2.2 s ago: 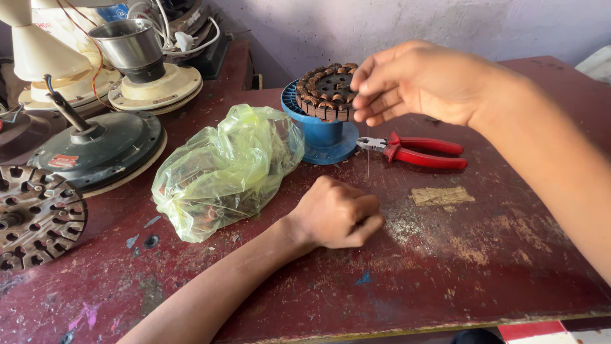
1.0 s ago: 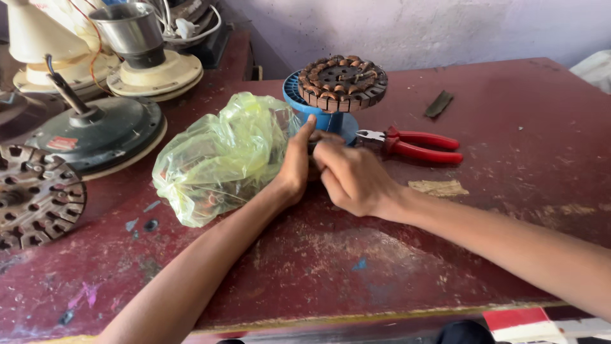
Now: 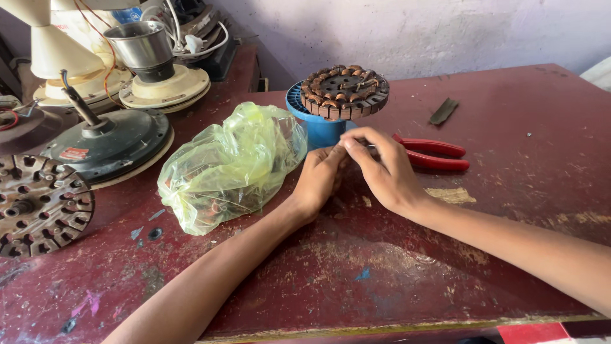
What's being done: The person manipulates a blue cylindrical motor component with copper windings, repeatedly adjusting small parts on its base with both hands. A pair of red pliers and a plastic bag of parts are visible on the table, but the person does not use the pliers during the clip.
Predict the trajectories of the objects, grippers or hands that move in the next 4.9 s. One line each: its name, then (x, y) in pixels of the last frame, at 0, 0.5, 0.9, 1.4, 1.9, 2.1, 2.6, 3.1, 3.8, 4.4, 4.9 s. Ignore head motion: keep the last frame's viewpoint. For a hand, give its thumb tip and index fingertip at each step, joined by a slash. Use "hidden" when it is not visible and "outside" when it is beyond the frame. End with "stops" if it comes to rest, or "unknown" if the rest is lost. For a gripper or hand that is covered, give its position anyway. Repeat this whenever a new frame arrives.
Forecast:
thin copper wire: (343, 153) (347, 141) (335, 148) (328, 149) (331, 153) (333, 152) hidden hidden hidden (344, 138) (343, 149)
left hand: (342, 141)/(343, 165) (344, 143)/(347, 161) (327, 135)/(339, 155) (329, 111)/(339, 122) (327, 127)/(332, 149) (335, 121)/(335, 143) (319, 123)/(319, 150) (334, 136)/(324, 158) (337, 139)/(329, 162) (358, 166)/(345, 165) (364, 172)/(351, 169)
right hand: (350, 144)/(345, 140) (355, 125)/(345, 125) (346, 146)/(337, 140) (333, 164)/(328, 159) (339, 170)/(332, 166) (340, 167)/(334, 166) (337, 172)/(327, 166) (343, 178)/(332, 169) (344, 171)/(340, 171) (348, 135)/(339, 143) (339, 141)/(332, 137)

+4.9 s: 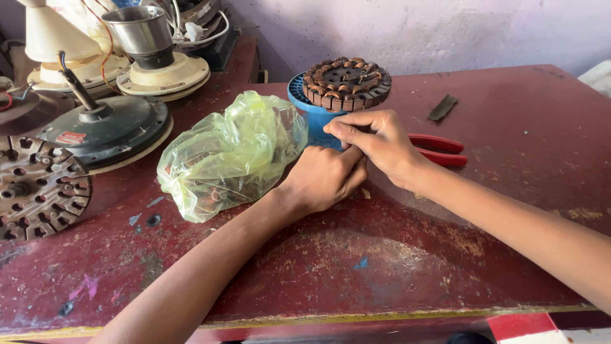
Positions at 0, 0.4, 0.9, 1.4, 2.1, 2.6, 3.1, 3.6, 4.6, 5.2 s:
thin copper wire: (342, 143) (345, 151) (359, 147) (341, 143) (334, 139) (327, 148) (326, 143) (334, 165) (322, 163) (332, 161)
left hand: (363, 167)/(350, 163) (365, 180)/(347, 175) (353, 146)/(348, 160) (329, 143)/(319, 155) (324, 133)/(328, 152) (319, 142)/(328, 137) (334, 146)/(326, 130) (331, 154)/(346, 167) (312, 147)/(333, 149) (332, 141)/(323, 167)
right hand: (339, 134)/(331, 131) (338, 137)/(331, 136) (364, 138)/(361, 138) (394, 110)/(380, 114) (361, 135)/(353, 109) (339, 167)/(334, 136) (339, 167)/(338, 144) (340, 169)/(338, 153) (331, 174)/(333, 177) (333, 188)/(341, 199)

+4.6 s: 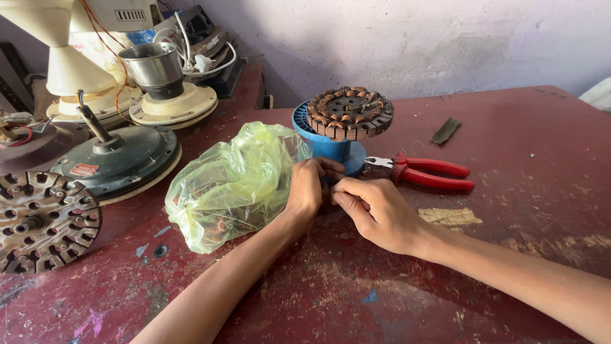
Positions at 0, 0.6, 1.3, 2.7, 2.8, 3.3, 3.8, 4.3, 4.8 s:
thin copper wire: (327, 185) (337, 184) (353, 179) (359, 178) (358, 184) (363, 183) (339, 177) (338, 171) (344, 168)
left hand: (317, 169)/(338, 171) (337, 164)/(329, 190) (347, 165)/(344, 167) (364, 177)/(369, 197) (365, 173)/(366, 199) (358, 171)/(370, 194) (328, 144)/(355, 176) (331, 142)/(339, 168) (340, 145)/(335, 174)
right hand: (337, 198)/(338, 200) (339, 212)/(347, 223) (372, 175)/(368, 192) (390, 142)/(379, 163) (397, 133)/(384, 150) (391, 129)/(373, 133) (348, 184)/(354, 193) (345, 190)/(345, 187) (352, 179)/(351, 172)

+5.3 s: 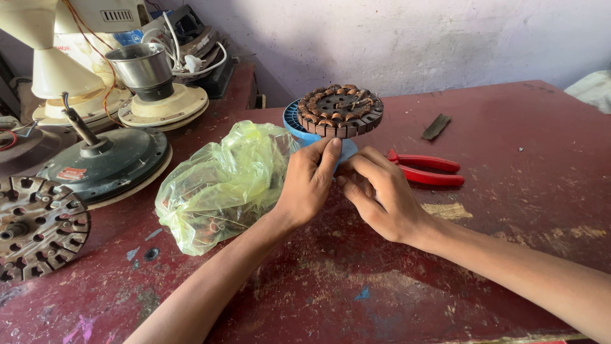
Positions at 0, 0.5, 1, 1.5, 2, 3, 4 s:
thin copper wire: (339, 167) (346, 167) (363, 167) (357, 170) (340, 182) (347, 172) (366, 178)
left hand: (337, 139)/(332, 166) (348, 147)/(342, 167) (353, 172)/(345, 191) (349, 166)/(344, 175) (333, 160)/(334, 182) (342, 147)/(340, 189) (370, 180)/(347, 211)
right hand: (342, 183)/(338, 172) (343, 191)/(339, 179) (360, 177)/(356, 165) (360, 155)/(352, 165) (338, 194)/(332, 184) (363, 158)/(368, 159) (374, 134)/(360, 142)

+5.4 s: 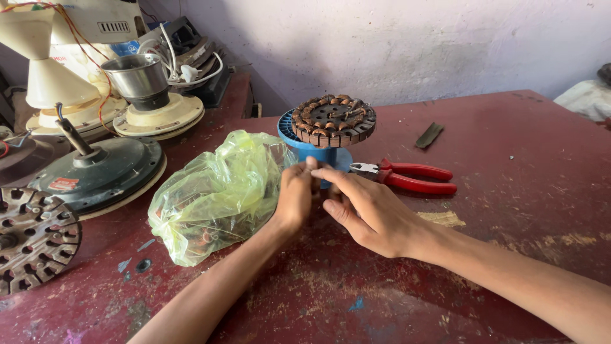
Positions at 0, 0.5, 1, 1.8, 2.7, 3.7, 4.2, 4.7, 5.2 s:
thin copper wire: (316, 180) (323, 170) (332, 187) (332, 202) (356, 193) (355, 182) (329, 184) (334, 149) (309, 141)
left hand: (312, 156)/(328, 172) (329, 150)/(336, 159) (337, 163)/(340, 181) (336, 176)/(335, 184) (360, 194)/(359, 211) (359, 185)/(346, 215) (321, 150)/(348, 168) (332, 145)/(344, 144) (308, 132)/(315, 152)
right hand: (327, 207)/(316, 174) (324, 230)/(322, 187) (331, 228)/(342, 213) (330, 233)/(341, 226) (367, 149)/(356, 158) (366, 148)/(354, 143) (338, 204)/(339, 193) (337, 203)/(342, 156) (332, 213)/(331, 176)

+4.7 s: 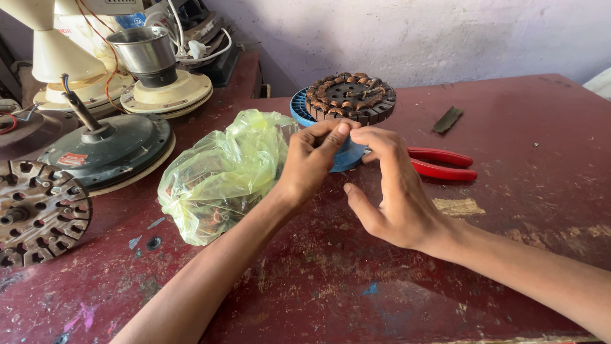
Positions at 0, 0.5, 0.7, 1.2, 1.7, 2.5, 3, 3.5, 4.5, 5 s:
thin copper wire: (347, 132) (322, 123) (314, 127) (306, 118) (342, 156) (346, 164) (348, 159) (343, 166) (364, 164) (340, 151)
left hand: (345, 128)/(358, 127) (320, 113)/(328, 135) (308, 113)/(307, 137) (312, 121)/(297, 142) (345, 161)/(330, 179) (346, 172)/(329, 184) (352, 178)/(338, 188) (350, 180)/(345, 193) (366, 164)/(359, 192) (343, 131)/(353, 134)
right hand: (349, 188)/(357, 139) (343, 198)/(343, 159) (340, 201)/(338, 165) (340, 200)/(337, 166) (364, 173)/(337, 155) (361, 176)/(338, 162) (348, 149)/(339, 151) (339, 154)/(333, 148) (374, 132)/(360, 133) (343, 182)/(346, 174)

